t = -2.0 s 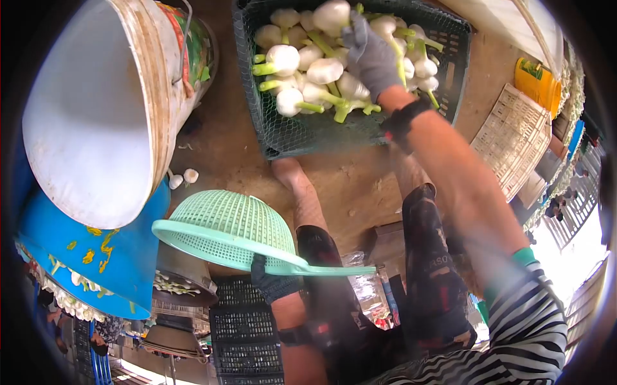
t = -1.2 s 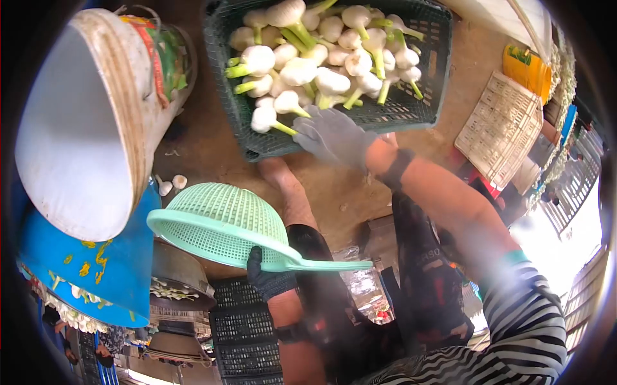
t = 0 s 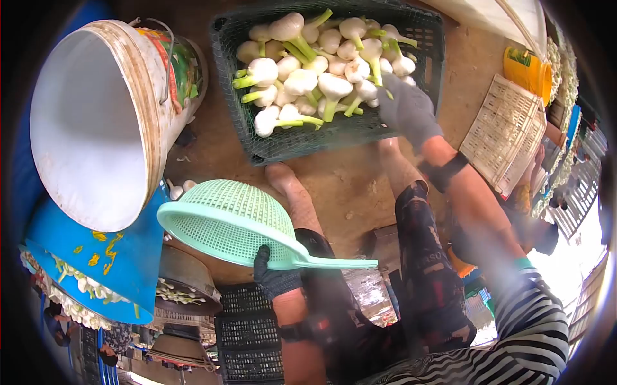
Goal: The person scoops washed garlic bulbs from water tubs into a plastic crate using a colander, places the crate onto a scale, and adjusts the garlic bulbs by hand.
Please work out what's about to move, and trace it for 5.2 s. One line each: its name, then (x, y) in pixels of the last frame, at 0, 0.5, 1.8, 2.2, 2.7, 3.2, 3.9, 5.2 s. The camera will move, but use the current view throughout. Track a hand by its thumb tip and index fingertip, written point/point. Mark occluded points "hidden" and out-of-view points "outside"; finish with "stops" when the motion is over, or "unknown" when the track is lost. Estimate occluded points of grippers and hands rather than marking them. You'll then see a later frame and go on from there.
mint green plastic colander: (229, 223) (226, 228) (275, 219) (274, 222) (191, 294) (62, 335) (78, 246) (85, 296)
left hand: (262, 251)/(266, 235) (257, 254)/(265, 240) (307, 245)/(310, 228) (301, 249)/(297, 230) (223, 312)/(216, 283) (120, 337)/(118, 322) (101, 275)/(118, 277) (115, 310)/(104, 297)
right hand: (379, 97)/(388, 88) (327, 94)/(327, 90) (359, 112)/(357, 101) (347, 112)/(353, 109) (284, 381)/(284, 373) outside/(136, 380) (116, 279)/(116, 279) (132, 368)/(134, 359)

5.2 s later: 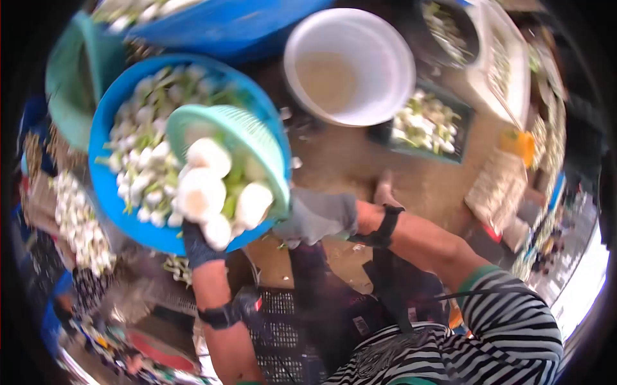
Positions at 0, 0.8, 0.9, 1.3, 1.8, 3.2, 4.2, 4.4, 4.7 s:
mint green plastic colander: (239, 149) (477, 140) (484, 140) (269, 148) (197, 137) (429, 152) (481, 157) (438, 153) (392, 149)
left hand: (222, 205)/(211, 187) (402, 129)/(401, 130) (390, 141)/(390, 141) (201, 211)/(202, 200) (159, 193)/(165, 199) (381, 162)/(371, 158) (437, 154)/(428, 149) (427, 172)/(416, 166) (397, 165)/(389, 163)
right hand: (287, 238)/(283, 234) (464, 169)/(464, 171) (469, 175)/(469, 176) (323, 231)/(318, 233) (230, 181)/(235, 184) (452, 208)/(445, 212) (478, 186)/(473, 188) (466, 197)/(459, 184) (450, 133)/(445, 129)

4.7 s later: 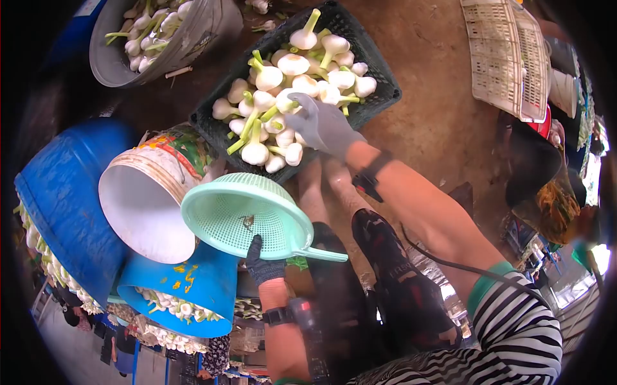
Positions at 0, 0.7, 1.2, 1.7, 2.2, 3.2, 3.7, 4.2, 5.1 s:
mint green plastic colander: (247, 216) (232, 180) (229, 139) (229, 108) (431, 139) (489, 252) (505, 229) (506, 201) (463, 171)
dark green plastic crate: (294, 93) (294, 93) (294, 93) (316, 88) (437, 186) (456, 240) (462, 229) stops
left hand: (257, 238)/(260, 228) (244, 215)/(248, 206) (203, 171)/(219, 165) (211, 137)/(217, 138) (429, 130)/(412, 117) (500, 240)/(499, 234) (507, 222)/(501, 216) (506, 198)/(495, 189) (466, 182)/(445, 171)
right hand: (290, 120)/(294, 105) (324, 100)/(321, 91) (372, 42)/(381, 34) (385, 55)/(387, 55) (468, 225)/(464, 221) (447, 269)/(445, 268) (419, 293)/(418, 291) (449, 291)/(444, 289) (467, 269)/(465, 269)

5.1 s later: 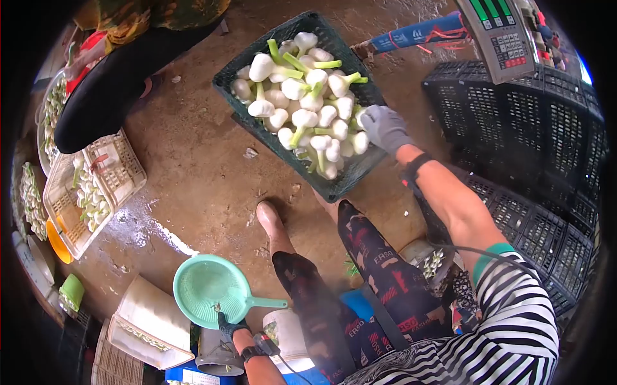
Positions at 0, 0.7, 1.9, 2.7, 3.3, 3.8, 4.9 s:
mint green plastic colander: (212, 291) (213, 286) (214, 277) (207, 284) (238, 289) stops
small garlic bulb with thin stalk: hidden hidden hidden (323, 143) (286, 225) hidden hidden
left hand: (217, 313)/(222, 304) (223, 302)/(227, 294) (222, 289)/(226, 282) (215, 296)/(220, 287) (275, 218)/(278, 205) (312, 162)/(293, 148) (338, 160)/(305, 146)
right hand: (365, 119)/(369, 115) (330, 87)/(335, 74) (327, 55)/(325, 60) (320, 147)/(324, 132) (282, 180)/(270, 158) (346, 132)/(339, 116) (314, 115)/(316, 104)

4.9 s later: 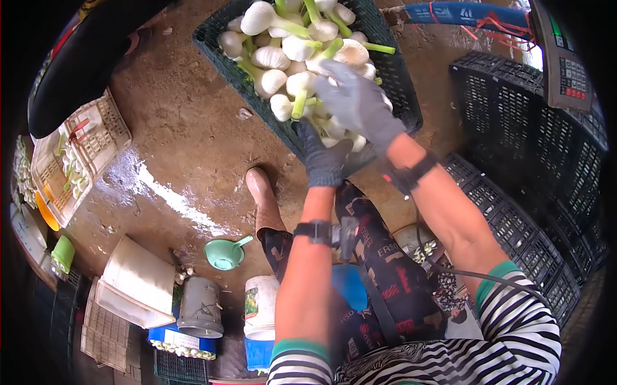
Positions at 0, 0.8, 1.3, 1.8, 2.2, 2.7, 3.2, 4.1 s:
small garlic bulb with thin stalk: hidden hidden hidden (346, 180) (313, 233) (260, 313) (256, 344) (326, 327)
large garlic bulb with thick stalk: (351, 53) (351, 53) (363, 76) (380, 112) (283, 223) (226, 330) hidden hidden
small garlic bulb with green stalk: hidden (377, 31) (361, 22) (358, 26) hidden hidden hidden hidden
left hand: (343, 140)/(306, 118) (343, 130)/(318, 100) (359, 86)/(335, 48) (344, 160)/(336, 139) (288, 214)/(296, 200) (247, 313)/(243, 300) (259, 349)/(248, 343) (324, 331)/(324, 328)
right hand: (319, 86)/(325, 70) (373, 41)/(380, 28) (354, 55)/(344, 35) (375, 132)/(380, 88) (294, 237)/(271, 202) (227, 333)/(219, 320) (196, 368)/(193, 364) (279, 339)/(279, 331)

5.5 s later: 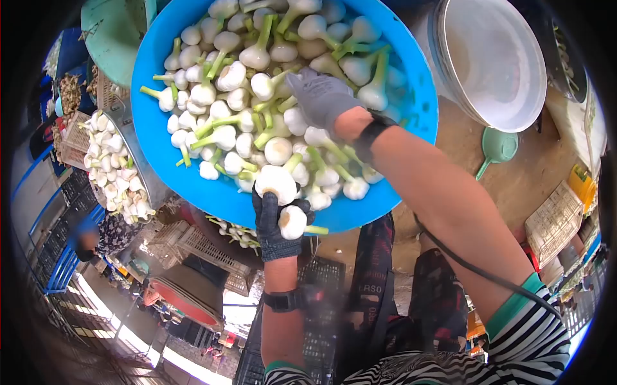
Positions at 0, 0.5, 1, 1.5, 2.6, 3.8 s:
small garlic bulb with thin stalk: (292, 222) (417, 274) (452, 314) (462, 326) (444, 334) (468, 309)
round white garlic bulb: (275, 185) (422, 233) (493, 301) (472, 319) (452, 338) hidden
white garlic bulb with pale stalk: hidden (490, 244) (498, 324) (472, 335) hidden hidden
left hand: (265, 194)/(267, 178) (430, 250)/(420, 213) (493, 302)/(491, 300) (474, 322)/(476, 312) (460, 325)/(457, 322) (473, 303)/(470, 301)
right hand: (304, 100)/(293, 79) (492, 260)/(496, 218) (500, 324)/(504, 317) (475, 333)/(474, 333) (453, 339)/(455, 335) (456, 320)/(457, 319)

